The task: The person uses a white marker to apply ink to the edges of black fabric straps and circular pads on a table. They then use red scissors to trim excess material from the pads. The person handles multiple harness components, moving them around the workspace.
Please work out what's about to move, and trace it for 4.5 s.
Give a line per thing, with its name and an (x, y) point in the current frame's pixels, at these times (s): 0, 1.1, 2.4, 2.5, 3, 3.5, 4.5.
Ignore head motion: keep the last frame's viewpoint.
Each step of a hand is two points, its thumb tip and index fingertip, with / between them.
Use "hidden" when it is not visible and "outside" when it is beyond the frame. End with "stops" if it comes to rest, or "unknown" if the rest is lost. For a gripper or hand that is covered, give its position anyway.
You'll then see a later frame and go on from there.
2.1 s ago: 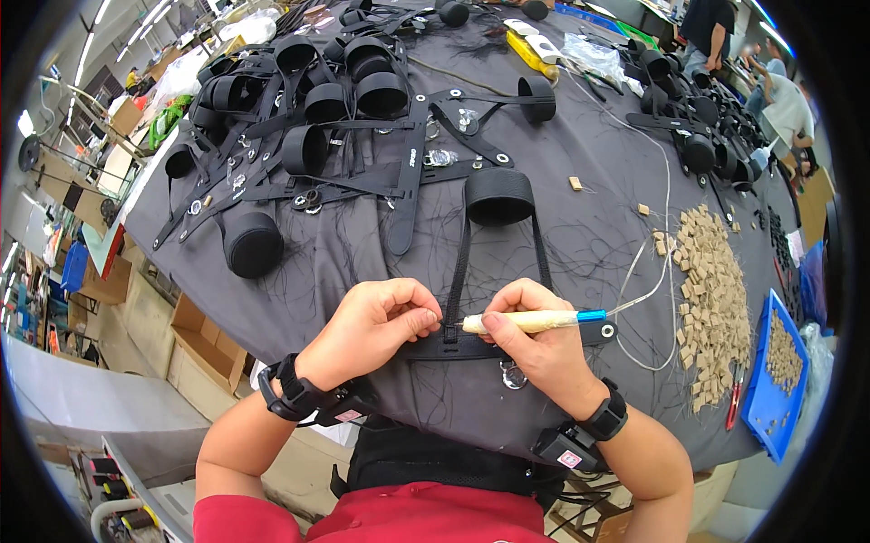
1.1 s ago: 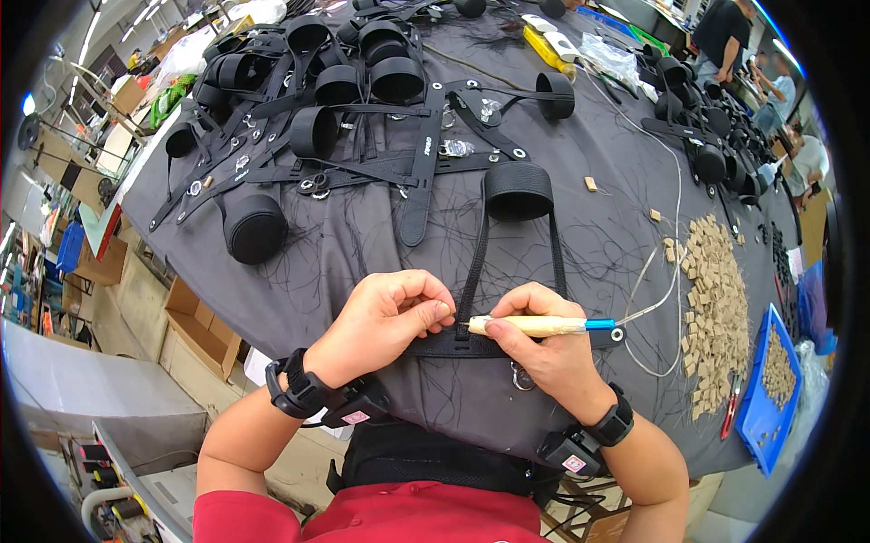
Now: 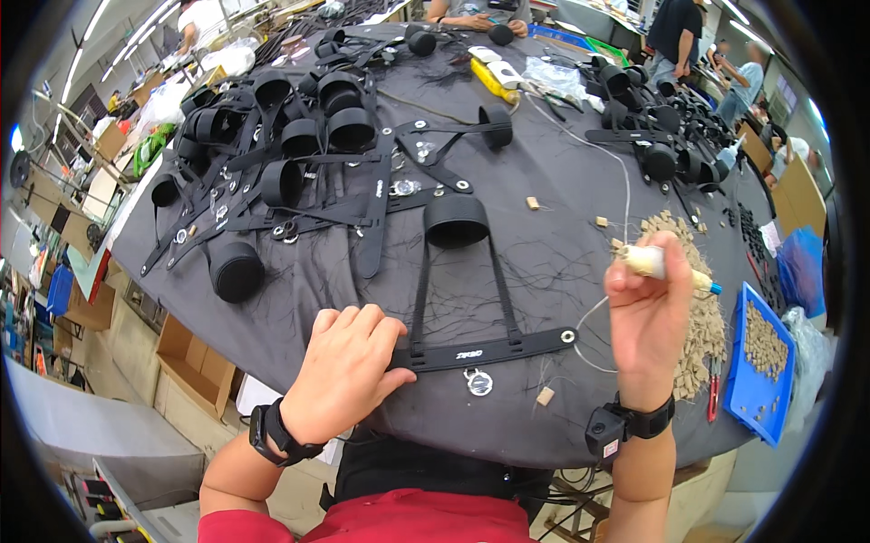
white corded pen tool with blue end: (661, 266) (724, 272) (660, 345) (645, 354) (608, 366) (636, 357) (656, 373)
black strap harness with round cup: (455, 221) (540, 236) (532, 254) stops
left hand: (402, 378)/(403, 336) (405, 300)/(407, 303) (535, 381)/(536, 370) (530, 379)/(528, 369) (520, 370)/(514, 365) (517, 374)/(512, 368) (552, 366)/(558, 360)
right hand: (680, 239)/(653, 249) (733, 252)/(720, 258) (641, 330)/(634, 338) (621, 341)/(615, 348) (567, 365)/(571, 366) (605, 343)/(601, 343) (634, 354)/(627, 359)

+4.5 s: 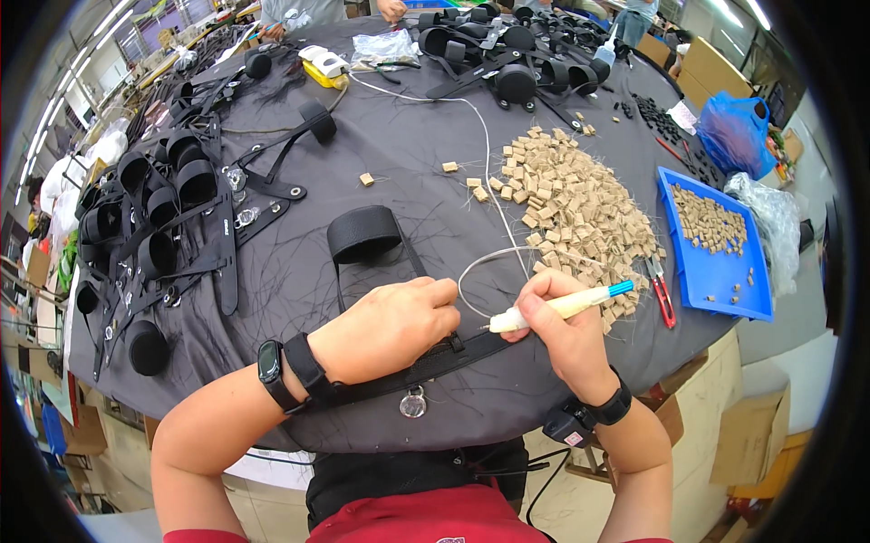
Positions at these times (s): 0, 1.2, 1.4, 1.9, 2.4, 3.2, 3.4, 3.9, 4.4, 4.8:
white corded pen tool with blue end: (560, 307) (534, 317) (534, 317) (534, 317) (544, 307) (431, 313) (445, 308) (464, 283) (459, 292) (458, 294)
left hand: (437, 337)/(440, 328) (453, 325)/(447, 321) (451, 324)/(445, 320) (454, 324)/(448, 320) (311, 307)/(310, 298) (353, 381)/(352, 367) (357, 379)/(352, 370) (380, 376)/(377, 367) (322, 389)/(317, 378) (361, 391)/(351, 377)
right hand: (520, 295)/(518, 303) (489, 324)/(495, 321) (489, 324)/(494, 321) (490, 324)/(496, 320) (507, 305)/(509, 308) (387, 318)/(395, 325) (406, 304)/(409, 317) (449, 262)/(442, 287) (432, 275)/(431, 294) (431, 278)/(427, 294)

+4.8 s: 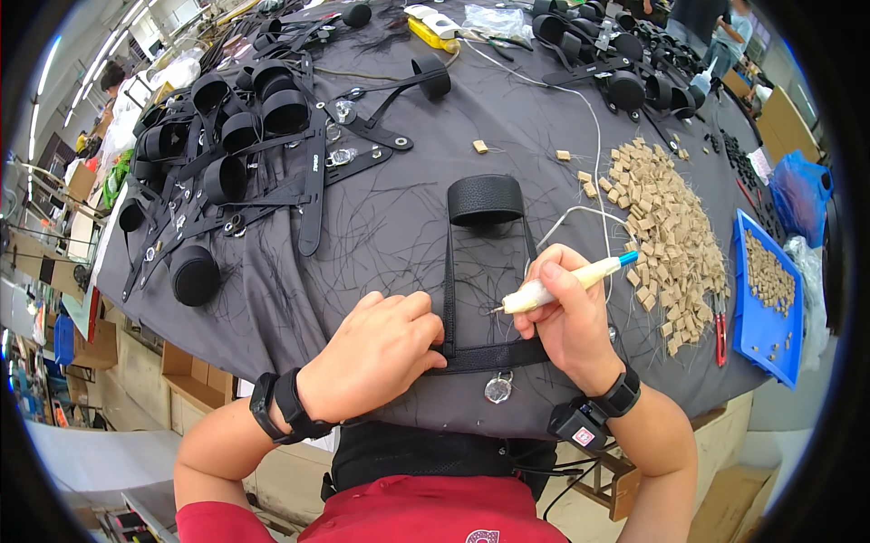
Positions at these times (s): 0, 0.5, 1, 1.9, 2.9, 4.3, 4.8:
white corded pen tool with blue end: (568, 284) (538, 314) (539, 311) (533, 319) (533, 321) (533, 317) (665, 237)
left hand: (435, 363)/(430, 347) (431, 346)/(424, 336) (424, 345)/(425, 341) (438, 321)/(431, 343) (431, 322)/(424, 344) (377, 283)/(380, 282) (436, 385)/(455, 332)
right hand: (547, 261)/(536, 277) (485, 313)/(493, 321) (490, 306)/(493, 313) (482, 320)/(488, 323) (479, 325)/(489, 326) (482, 317)/(487, 321) (674, 209)/(650, 219)

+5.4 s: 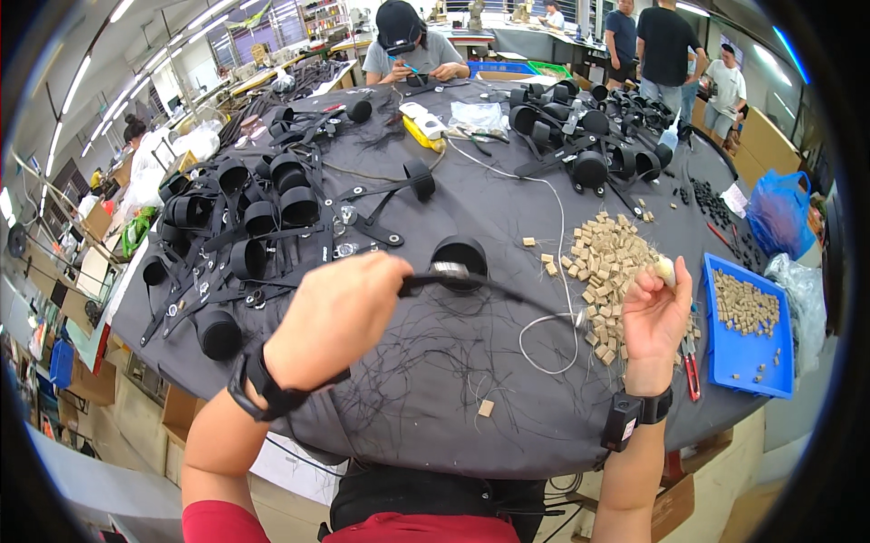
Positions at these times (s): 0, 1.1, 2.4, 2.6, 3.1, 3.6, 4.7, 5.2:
white corded pen tool with blue end: (666, 273) (647, 271) (650, 275) (635, 274) (632, 273) (659, 262) (606, 327) (564, 316)
black strap harness with round cup: (458, 265) (466, 310) (462, 319) (452, 314) (469, 293) (453, 347) (469, 376) (471, 380)
left hand: (391, 286)/(399, 274) (393, 235)/(404, 239) (437, 367)/(427, 301) (452, 316)/(423, 277) (457, 252)/(475, 257) (449, 324)/(467, 300) (449, 376)/(462, 341) (444, 380)/(463, 361)
right hand: (681, 256)/(668, 270) (662, 254)/(648, 265) (642, 248)/(628, 255) (620, 247)/(610, 258) (623, 247)/(610, 255) (670, 248)/(662, 262) (575, 303)/(564, 309) (547, 297)/(525, 303)

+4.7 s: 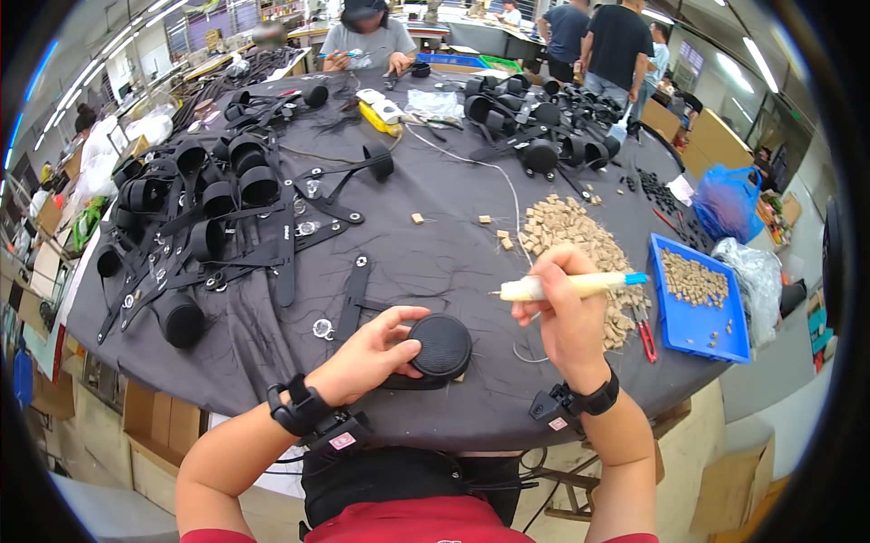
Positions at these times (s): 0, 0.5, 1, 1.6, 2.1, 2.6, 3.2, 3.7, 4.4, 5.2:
white corded pen tool with blue end: (572, 285) (529, 282) (511, 311) (506, 313) (509, 305) (512, 304) (511, 325) (518, 310) (522, 318) (524, 319)
black strap harness with round cup: (438, 348) (444, 349) (457, 350) (456, 351) (461, 356) (454, 356) (449, 347) (462, 338) stops
left hand: (421, 346)/(429, 313) (417, 351)/(435, 330) (438, 385)/(445, 359) (425, 382)/(436, 369) (436, 372)/(443, 364) (423, 379)/(424, 368) (428, 373)/(425, 364) (444, 355)/(440, 350) stops
right hand: (543, 264)/(532, 271) (513, 265)/(491, 272) (476, 295)/(466, 295) (475, 296)/(461, 294) (482, 287)/(466, 288) (484, 287)/(467, 286) (468, 336)/(472, 345) (489, 309)/(485, 324) (488, 320)/(486, 328) (486, 323)/(487, 331)

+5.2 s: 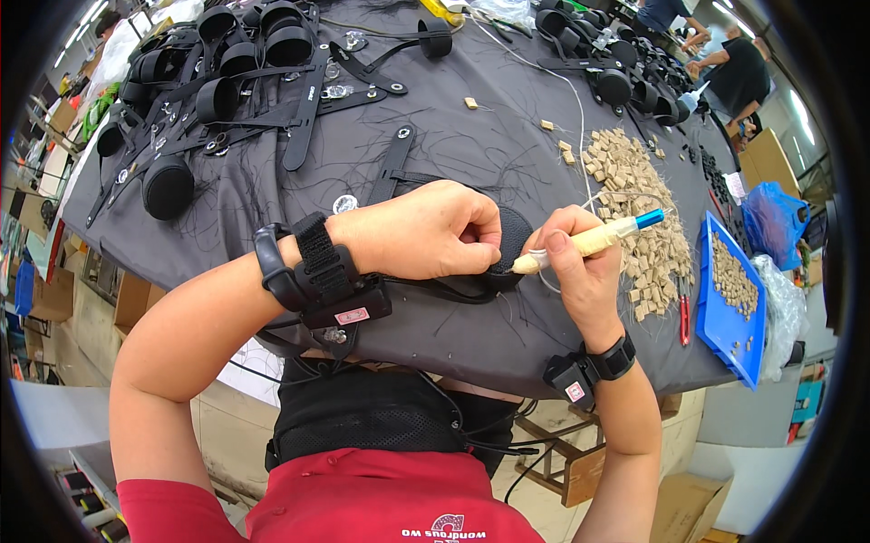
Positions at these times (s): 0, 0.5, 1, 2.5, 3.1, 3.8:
left hand: (488, 260)/(476, 258) (489, 260)/(476, 258) (488, 255)/(477, 255) (455, 281)/(478, 252) (476, 300)/(471, 266) (478, 263)/(482, 259)

